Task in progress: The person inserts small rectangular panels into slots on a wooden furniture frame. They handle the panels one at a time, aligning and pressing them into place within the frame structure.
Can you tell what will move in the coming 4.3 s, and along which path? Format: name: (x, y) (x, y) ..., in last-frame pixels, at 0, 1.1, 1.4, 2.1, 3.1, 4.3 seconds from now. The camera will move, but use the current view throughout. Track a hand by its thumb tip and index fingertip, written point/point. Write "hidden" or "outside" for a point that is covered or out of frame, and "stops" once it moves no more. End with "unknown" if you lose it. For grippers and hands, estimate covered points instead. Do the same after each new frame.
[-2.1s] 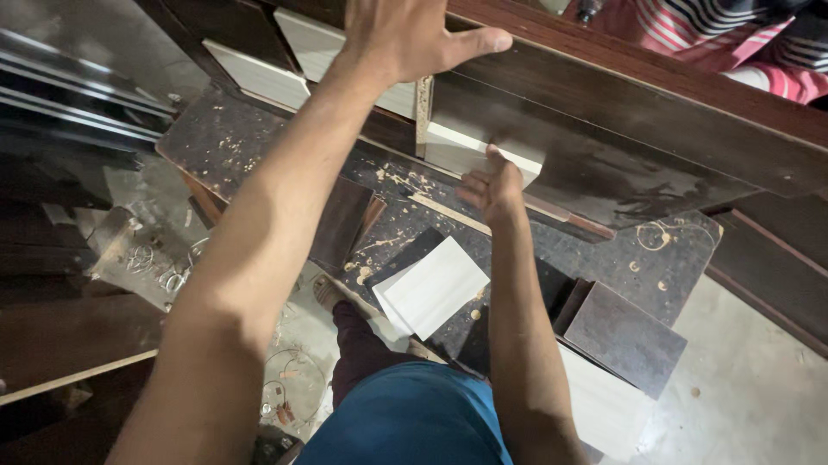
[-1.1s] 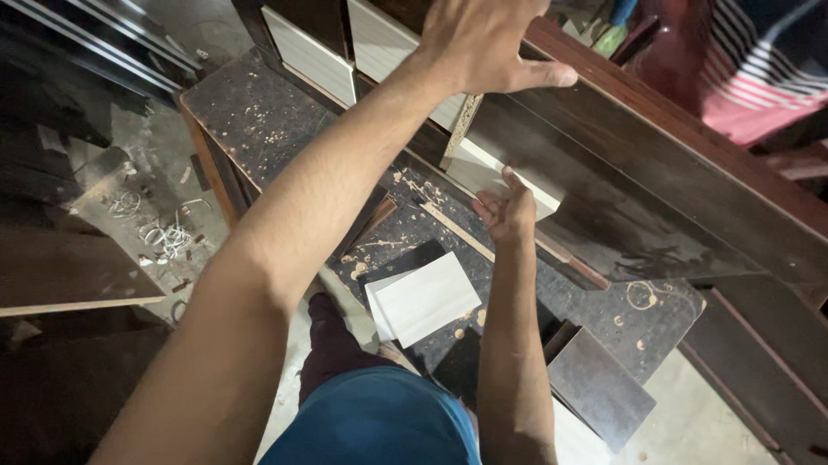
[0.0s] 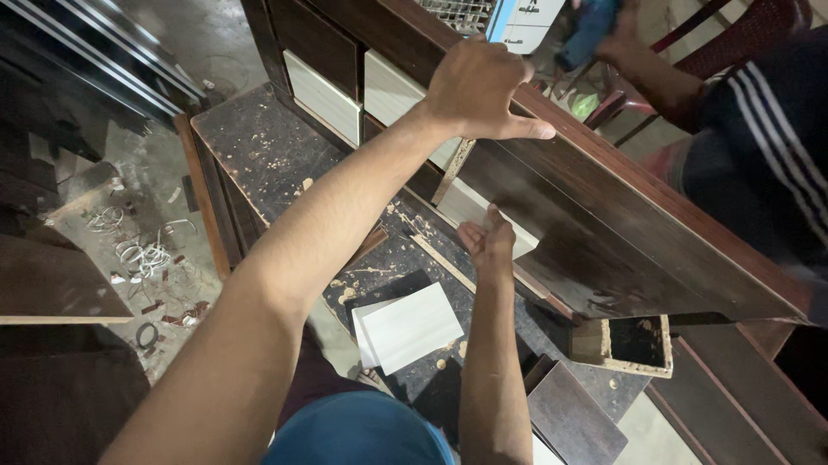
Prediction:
white rectangular panel: (481, 217) (460, 199) (458, 200) (476, 206) (480, 216) (483, 218)
left hand: (552, 140)/(510, 91) (556, 141)/(505, 80) (556, 137)/(508, 81) (559, 146)/(526, 72) (552, 147)/(524, 82) (557, 143)/(531, 76)
right hand: (495, 207)/(492, 216) (500, 209)/(478, 199) (491, 206)/(475, 199) (464, 199)/(446, 210) (490, 213)/(446, 208) (491, 215)/(456, 207)

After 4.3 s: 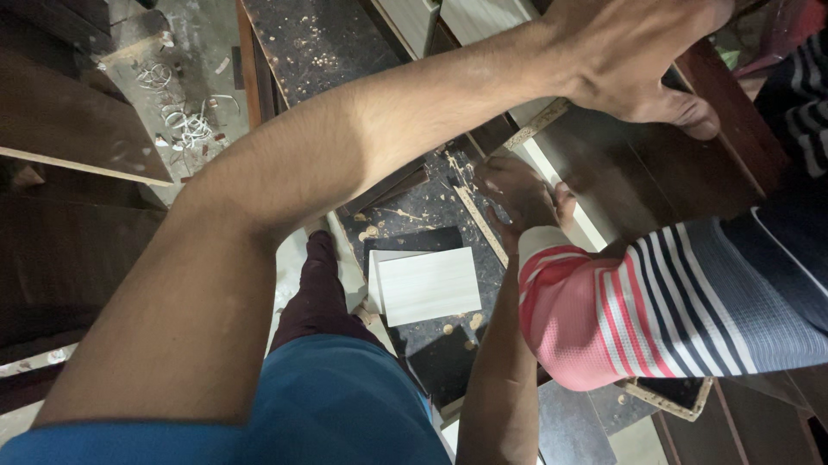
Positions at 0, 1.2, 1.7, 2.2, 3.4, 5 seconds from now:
long wooden strip: (502, 169) (502, 169) (502, 169) (502, 169) (521, 195) (535, 184)
right hand: (565, 188)/(526, 168) (562, 190)/(513, 174) (561, 225)/(543, 214) (590, 259)/(583, 258) (603, 324)/(598, 323) (591, 252)/(590, 249)

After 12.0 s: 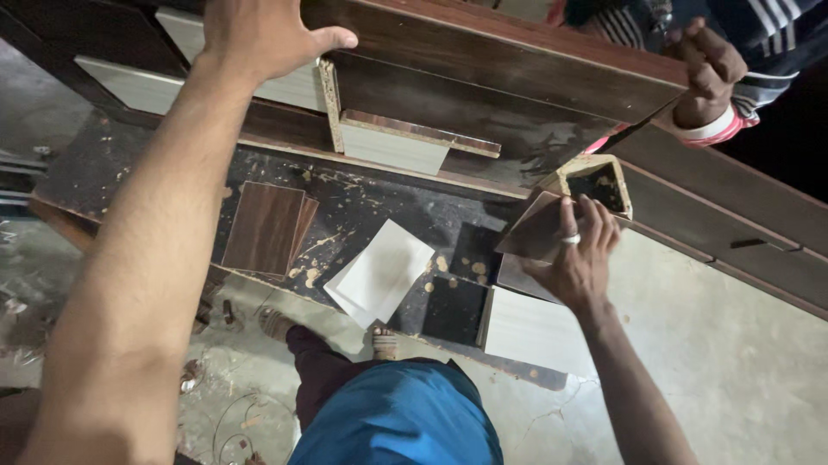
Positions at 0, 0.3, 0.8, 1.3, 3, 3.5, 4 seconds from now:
dark brown rectangular panel: (541, 229) (511, 221) (490, 224) (420, 144) (373, 99) stops
right hand: (523, 262)/(565, 201) (476, 257)/(555, 198) (565, 206)/(493, 192) (414, 167)/(440, 122) (475, 97)/(480, 1) (488, 109)/(479, 89) (383, 78)/(390, 108)

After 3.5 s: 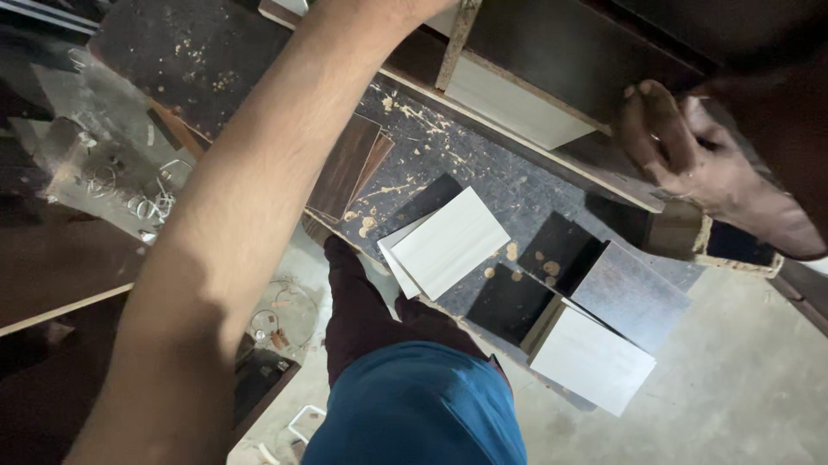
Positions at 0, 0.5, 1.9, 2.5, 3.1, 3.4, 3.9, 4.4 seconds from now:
dark brown rectangular panel: (556, 54) (556, 54) (543, 57) (536, 55) (531, 58) (518, 49) (523, 43) (527, 16)
right hand: (676, 105)/(689, 79) (589, 46)/(572, 90) (562, 95)/(550, 84) (555, 57)/(521, 72) (538, 69)/(527, 78) (556, 71)/(531, 59) (564, 43)/(509, 50) (661, 44)/outside

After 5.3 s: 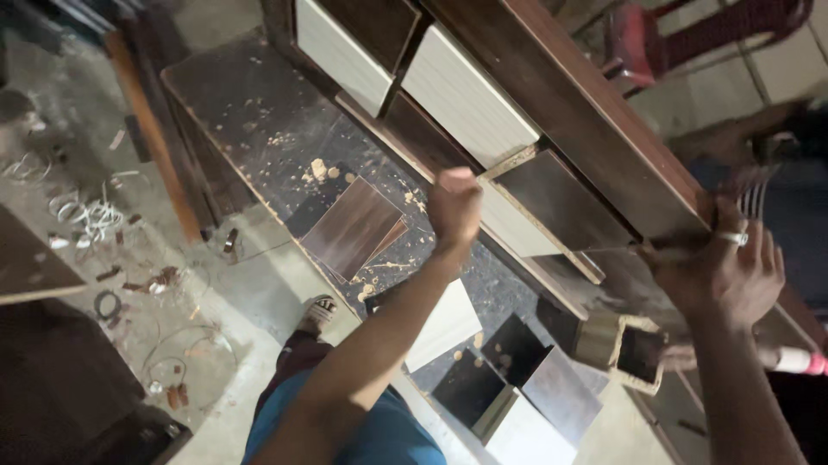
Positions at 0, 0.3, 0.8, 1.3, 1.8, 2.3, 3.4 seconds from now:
left hand: (479, 188)/(473, 176) (491, 176)/(476, 191) (557, 177)/(544, 172) (559, 173)/(544, 171) (563, 165)/(531, 175) (554, 162)/(548, 172) (556, 164)/(550, 170)
right hand: (644, 238)/(718, 208) (651, 249)/(716, 224) (614, 244)/(685, 197) (581, 177)/(671, 126) (605, 182)/(669, 157) (596, 186)/(672, 156) (606, 192)/(683, 155)

